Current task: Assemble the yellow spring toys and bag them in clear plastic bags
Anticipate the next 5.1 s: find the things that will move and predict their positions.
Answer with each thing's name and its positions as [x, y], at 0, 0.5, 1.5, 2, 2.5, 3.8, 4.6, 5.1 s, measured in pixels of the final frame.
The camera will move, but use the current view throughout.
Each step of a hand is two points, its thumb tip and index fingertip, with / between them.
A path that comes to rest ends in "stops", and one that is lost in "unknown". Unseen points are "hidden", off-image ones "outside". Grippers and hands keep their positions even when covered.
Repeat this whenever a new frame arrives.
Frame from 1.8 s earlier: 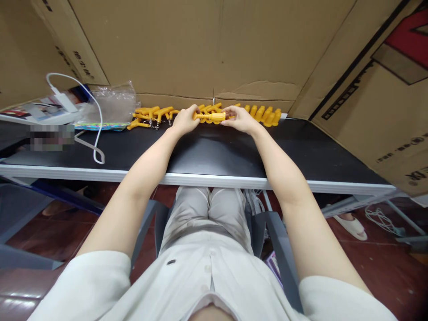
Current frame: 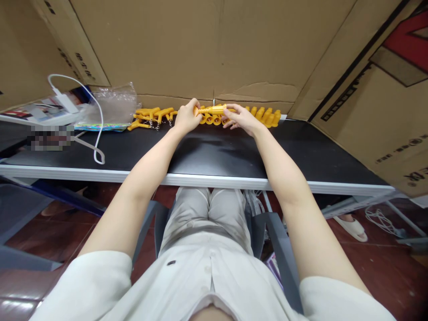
yellow T-handle with metal spiral: [199, 111] [200, 113] [200, 114] [200, 114] [200, 114] [215, 96] hidden hidden
yellow plastic sleeve: [217, 110] [217, 114] [217, 115] [217, 115] [217, 114] [224, 103] hidden hidden
left hand: [201, 116]/[201, 111] [202, 118]/[200, 112] [202, 120]/[199, 113] [202, 120]/[200, 114] [201, 119]/[201, 114] [195, 121]/[197, 121] stops
right hand: [217, 107]/[219, 110] [216, 105]/[221, 117] [219, 108]/[222, 118] [219, 108]/[223, 119] [221, 116]/[222, 114] [219, 105]/[214, 101] [240, 105]/[242, 94] [257, 120]/[256, 112]

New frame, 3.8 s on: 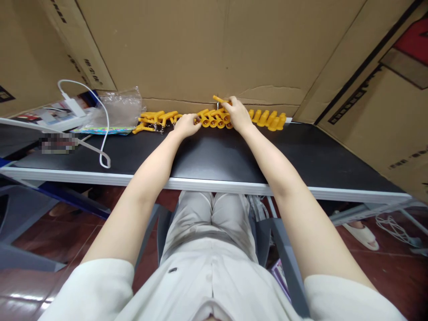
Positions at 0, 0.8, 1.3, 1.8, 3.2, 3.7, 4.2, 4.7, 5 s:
yellow T-handle with metal spiral: hidden hidden hidden [170, 117] [195, 103] [197, 103] [207, 115] [206, 115] [207, 121]
yellow plastic sleeve: hidden hidden hidden [260, 126] [224, 127] [224, 128] [227, 125] stops
left hand: [199, 125]/[201, 124] [200, 127]/[202, 129] [199, 126]/[200, 127] [176, 124]/[175, 121] [192, 101]/[193, 104] [202, 98]/[195, 106] [209, 120]/[207, 111] [205, 125]/[209, 110] [204, 128]/[207, 119]
right hand: [223, 109]/[218, 104] [244, 109]/[246, 98] [261, 123]/[261, 115] [260, 121]/[257, 119] [222, 133]/[221, 129] [222, 134]/[220, 130] [225, 130]/[223, 127] [223, 127]/[221, 123] [223, 128]/[219, 124]

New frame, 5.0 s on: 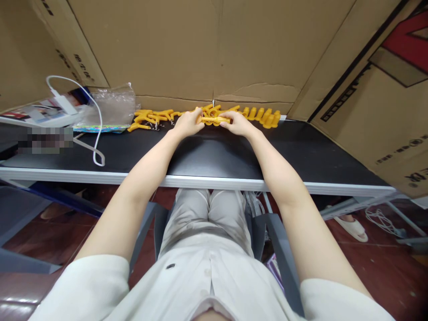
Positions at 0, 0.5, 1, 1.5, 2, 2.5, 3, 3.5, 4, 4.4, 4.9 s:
right hand: [218, 125]/[215, 121] [218, 121]/[226, 116] [223, 101]/[221, 119] [221, 104]/[222, 122] [218, 107]/[226, 118] [221, 97]/[219, 117] [220, 101]/[218, 121] [215, 113]/[221, 117] [218, 102]/[225, 118] [221, 98]/[220, 118] [217, 111]/[220, 114]

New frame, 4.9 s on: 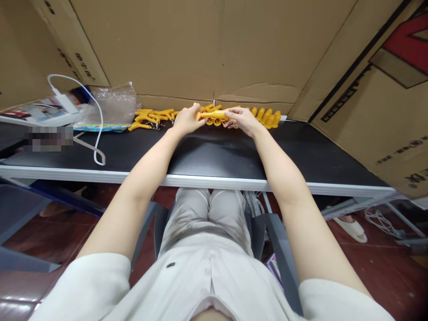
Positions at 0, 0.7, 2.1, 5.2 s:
yellow T-handle with metal spiral: [201, 115] [212, 97] hidden hidden
yellow plastic sleeve: [219, 114] [231, 95] hidden hidden
left hand: [204, 121]/[201, 111] [195, 108]/[188, 88] [185, 120]/[189, 119] [159, 122]/[153, 117]
right hand: [218, 111]/[221, 113] [219, 88]/[226, 89] [243, 94]/[239, 92] [250, 128]/[255, 120]

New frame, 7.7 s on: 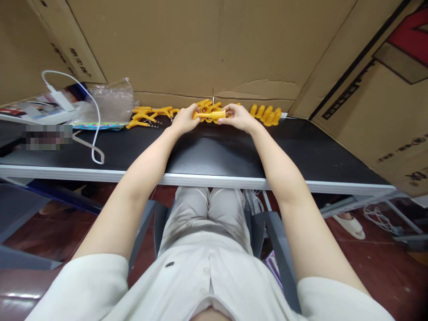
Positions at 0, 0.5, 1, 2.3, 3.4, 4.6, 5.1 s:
yellow T-handle with metal spiral: [199, 115] [199, 113] [199, 112] [199, 112] [191, 92] [199, 104] [199, 104]
yellow plastic sleeve: [218, 114] [220, 113] [218, 113] [218, 112] [203, 94] [208, 104] [210, 104]
left hand: [197, 119]/[200, 113] [201, 117]/[201, 112] [201, 117]/[200, 111] [202, 117]/[201, 110] [186, 115]/[181, 95] [195, 123]/[195, 116] [189, 123]/[184, 119]
right hand: [212, 120]/[220, 113] [218, 99]/[220, 118] [217, 101]/[223, 115] [216, 99]/[222, 114] [197, 98]/[197, 89] [203, 103]/[204, 98] unknown

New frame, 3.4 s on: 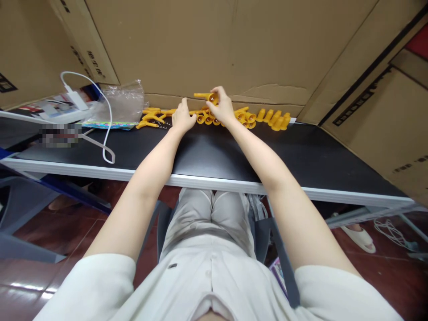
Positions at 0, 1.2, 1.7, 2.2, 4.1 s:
yellow T-handle with metal spiral: [200, 95] [207, 107] [207, 107] [207, 107] hidden
yellow plastic sleeve: [212, 97] [216, 107] [218, 107] [218, 107] hidden
left hand: [194, 118]/[190, 97] [202, 125]/[202, 119] [197, 125]/[192, 121] [191, 123]/[185, 116] [183, 125]/[179, 120]
right hand: [206, 101]/[206, 92] [211, 106]/[212, 101] unknown

